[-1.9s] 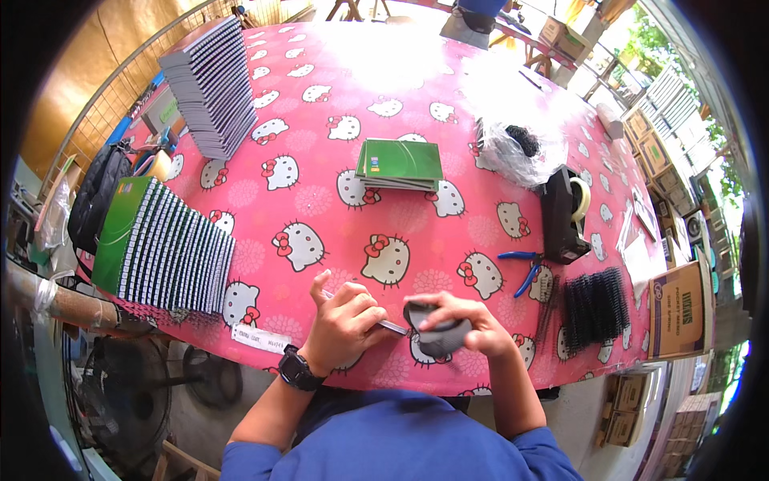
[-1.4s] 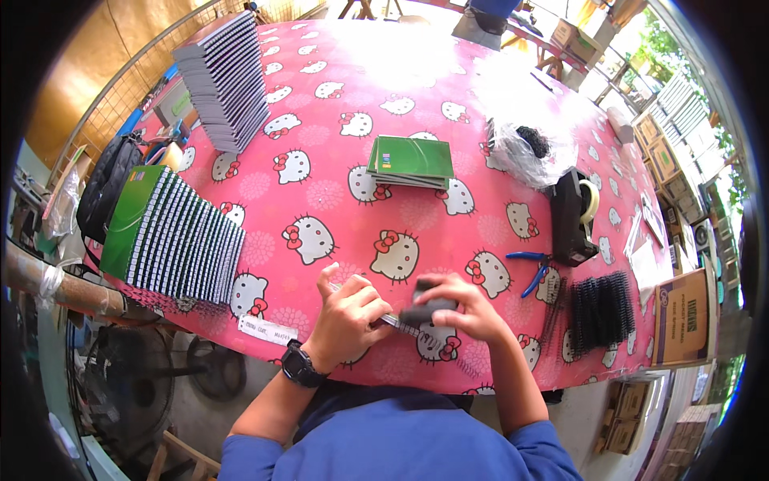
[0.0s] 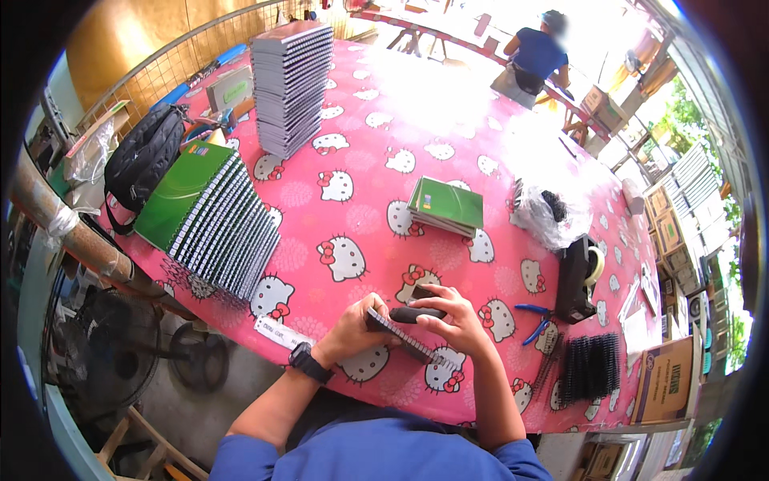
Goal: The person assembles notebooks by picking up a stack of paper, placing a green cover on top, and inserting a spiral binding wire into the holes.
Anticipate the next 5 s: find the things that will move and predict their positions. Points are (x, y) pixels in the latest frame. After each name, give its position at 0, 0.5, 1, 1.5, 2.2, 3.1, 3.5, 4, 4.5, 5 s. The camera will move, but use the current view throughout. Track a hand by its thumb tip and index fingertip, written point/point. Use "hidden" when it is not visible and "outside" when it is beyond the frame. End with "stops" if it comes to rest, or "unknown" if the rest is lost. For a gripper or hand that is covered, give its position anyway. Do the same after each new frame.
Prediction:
black curved rubber pad: (418, 308) (439, 298) stops
green notebook: (402, 338) (402, 322) (363, 334) (318, 342) (202, 183) (184, 183) stops
green notebook: (448, 202) (448, 202) (448, 202) (448, 202) (448, 202) (448, 202) (424, 189) (414, 282) (409, 316) (424, 318)
black spiral binding coil: (415, 340) (407, 320) (371, 330) (313, 323) (168, 176) hidden hidden hidden hidden hidden
left hand: (395, 341)/(381, 319) (404, 324)/(392, 311) (367, 333)/(357, 325) (313, 326)/(295, 318) (160, 202)/(155, 183) (396, 205)/(389, 196) (403, 181)/(393, 175) (378, 281)/(371, 268) (404, 318)/(406, 291) (427, 327)/(446, 321)
right hand: (417, 322)/(415, 302) (397, 329)/(405, 301) (361, 334)/(374, 316) (315, 335)/(303, 312) unknown

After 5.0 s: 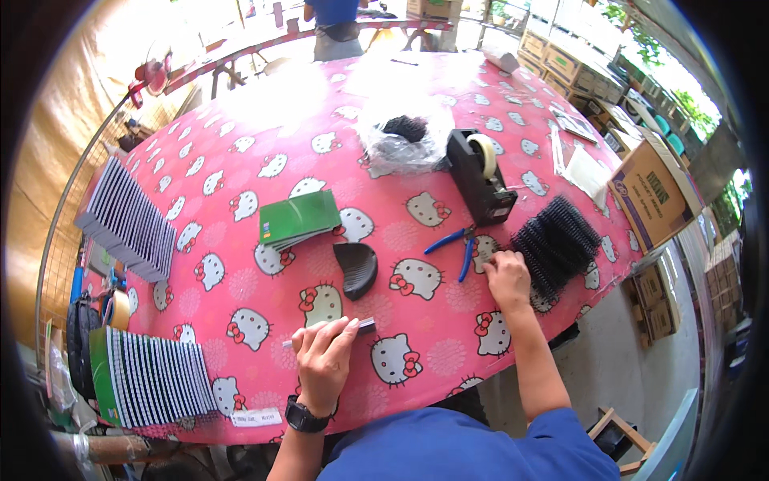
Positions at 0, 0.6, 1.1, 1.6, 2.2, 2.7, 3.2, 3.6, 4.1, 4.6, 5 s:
black curved rubber pad: (357, 268) (357, 268) (357, 268) (357, 268) (356, 272) (376, 312) (414, 248) (408, 252) (392, 256) (395, 309) (380, 286)
green notebook: (333, 333) (331, 332) (328, 335) (335, 338) (338, 341) (337, 337) (344, 329) (349, 323) (328, 316) (339, 316) (340, 315)
black spiral binding coil: hidden (424, 301) (406, 318) (407, 325) hidden hidden (426, 340) (419, 334) (394, 308) (399, 328) (392, 322)
left hand: (345, 337)/(354, 322) (358, 333)/(358, 318) (359, 334)/(356, 322) (369, 340)/(361, 320) (380, 349)/(377, 338) (376, 350)/(361, 336) (361, 345)/(350, 316) (374, 344)/(365, 316) (338, 319)/(343, 311) (356, 321)/(349, 308) (359, 320)/(340, 295)
right hand: (489, 264)/(496, 259) (392, 306)/(386, 293) (382, 329)/(372, 317) (385, 335)/(364, 308) (371, 301)/(341, 268) (405, 315)/(393, 292) (410, 276)/(419, 246) (394, 338)/(393, 325) (391, 281)/(393, 242) (395, 319)/(389, 308) (389, 288)/(382, 283)

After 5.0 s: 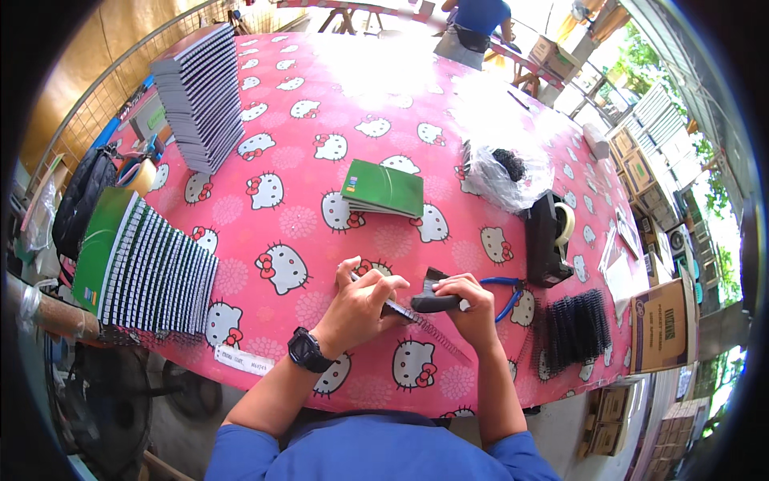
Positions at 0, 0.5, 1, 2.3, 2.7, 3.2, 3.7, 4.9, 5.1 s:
black curved rubber pad: (435, 295) (428, 297) (422, 293) (415, 276) stops
green notebook: (384, 302) (386, 307) (383, 308) (357, 325) (296, 344) (189, 352) (95, 259) (98, 240) (98, 240)
green notebook: (383, 188) (383, 188) (383, 188) (383, 188) (383, 188) (383, 188) (383, 188) (369, 295) (361, 319)
black spiral binding coil: (435, 333) (436, 337) (416, 324) (366, 319) (308, 333) (230, 360) (145, 254) hidden hidden
left hand: (401, 316)/(403, 286) (398, 313)/(389, 259) (380, 310)/(366, 283) (360, 321)/(345, 310) (317, 337)/(299, 329) (225, 341)/(179, 311) (64, 263)/(89, 243) (379, 298)/(396, 271) (379, 329)/(400, 316)
right hand: (441, 301)/(441, 293) (437, 304)/(433, 294) (434, 294)/(428, 285) (345, 332)/(353, 306) (300, 349)/(304, 325) (216, 305)/(203, 287) (144, 170)/(146, 174) (396, 316)/(414, 309) (479, 321)/(481, 320)

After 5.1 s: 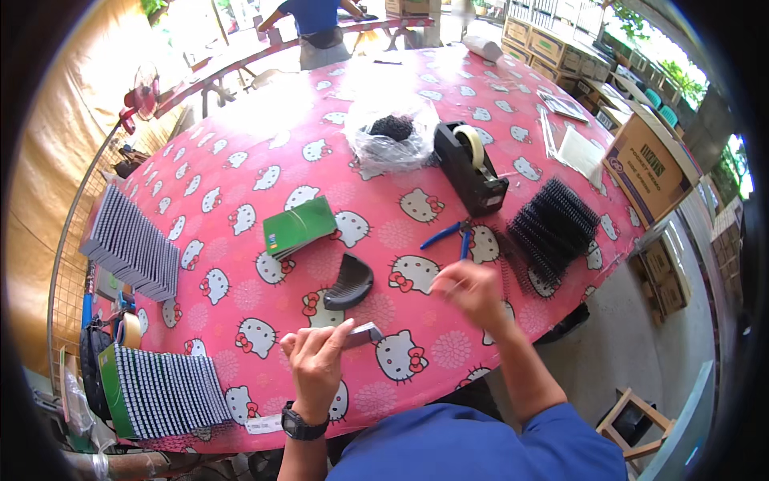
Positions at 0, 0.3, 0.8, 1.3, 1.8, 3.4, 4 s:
black curved rubber pad: (350, 283) (350, 283) (350, 283) (350, 283) (350, 283) (350, 283) (358, 297)
black spiral binding coil: hidden hidden (528, 254) (518, 268) (406, 310) (406, 331) (414, 335)
left hand: (344, 342)/(352, 323) (346, 339)/(350, 322) (351, 338)/(349, 322) (354, 336)/(351, 320) (356, 335)/(352, 323) (373, 337)/(365, 331) (376, 352)/(368, 339)
right hand: (436, 284)/(439, 281) (499, 245)/(511, 238) (521, 224)/(523, 220) (506, 223)/(503, 224) (394, 321)/(383, 311) (388, 323)/(372, 311) (366, 316)/(352, 294)

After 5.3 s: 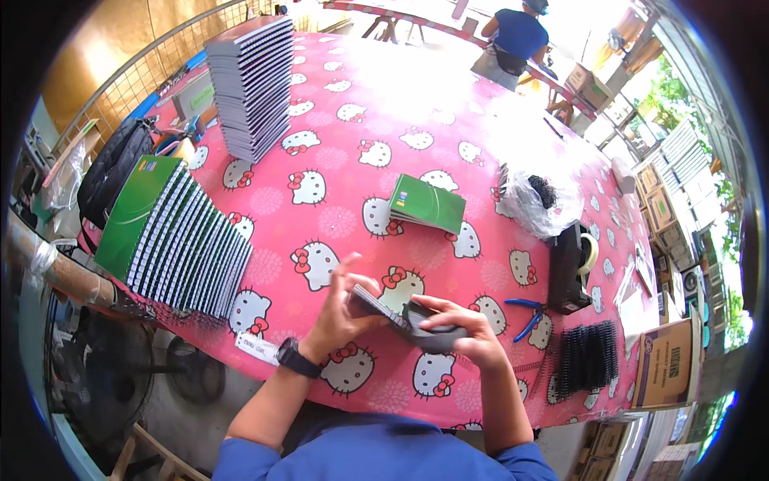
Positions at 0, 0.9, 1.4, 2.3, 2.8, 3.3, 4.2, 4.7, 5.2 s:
black curved rubber pad: (433, 329) (447, 280) (435, 292) stops
green notebook: (382, 309) (406, 318) (361, 329) (298, 365) (201, 365) (119, 228) (131, 208) stops
green notebook: (428, 202) (428, 202) (428, 202) (428, 202) (428, 202) (428, 202) (461, 212) (380, 325) (374, 327)
black spiral binding coil: (418, 334) (408, 308) (366, 322) (313, 352) (231, 340) (117, 204) hidden hidden hidden
left hand: (384, 313)/(354, 262) (389, 314)/(380, 295) (365, 328)/(358, 316) (305, 350)/(295, 340) (237, 341)/(202, 320) (100, 227)/(97, 214) (294, 366)/(250, 338) (394, 334)/(412, 325) (425, 349)/(412, 334)
right hand: (458, 346)/(436, 324) (427, 297)/(437, 267) (369, 347)/(369, 311) (299, 366)/(306, 341) (226, 365)/(197, 335) (163, 167)/(169, 157) (475, 208)/(489, 208) (534, 341)/(537, 343) (538, 347)/(547, 345)

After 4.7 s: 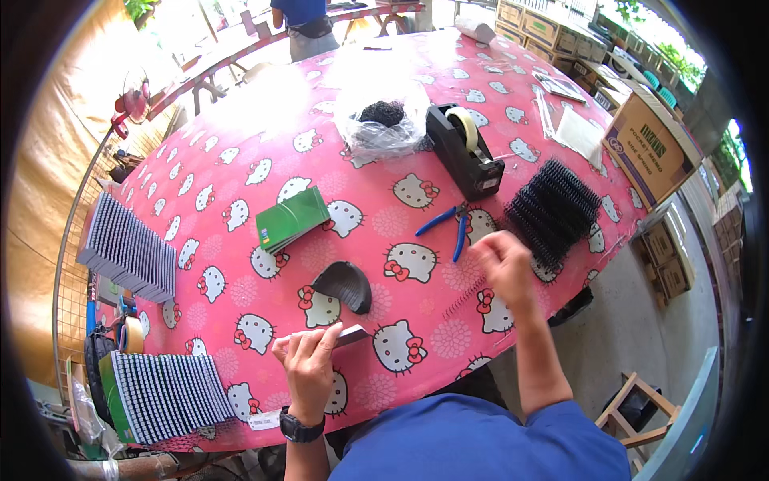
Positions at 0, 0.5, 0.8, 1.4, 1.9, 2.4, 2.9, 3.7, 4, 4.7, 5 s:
black curved rubber pad: (345, 286) (345, 286) (345, 286) (345, 286) (345, 286) (345, 286) (345, 286) (345, 286) (344, 287) (374, 334) (347, 318)
green notebook: (324, 340) (327, 343) (320, 344) (319, 341) (316, 346) (309, 341) (314, 343) (317, 349) (317, 347) (330, 351) (322, 346)
black spiral binding coil: hidden hidden hidden hidden hidden hidden (384, 319) (393, 341) (400, 345) (396, 353) (372, 341)
black spiral binding coil: (471, 295) (471, 295) (471, 295) (505, 269) (487, 267) stops
left hand: (332, 342)/(338, 325) (374, 333)/(350, 330) (365, 328)/(355, 328) (366, 334)/(353, 314) (351, 339)/(348, 325) (340, 339)/(335, 321) (348, 340)/(345, 334) (363, 350)/(353, 336) (366, 349)/(355, 340) (343, 353)/(329, 351) (349, 351)/(310, 315)
right hand: (474, 247)/(481, 246) (501, 241)/(507, 232) (519, 213)/(522, 211) (494, 300)/(507, 286) (412, 283)/(412, 261) (351, 308)/(341, 288) (365, 324)/(360, 317) (355, 307)/(338, 292) (379, 313)/(341, 288) (390, 343)/(368, 332) (356, 332)/(346, 318)

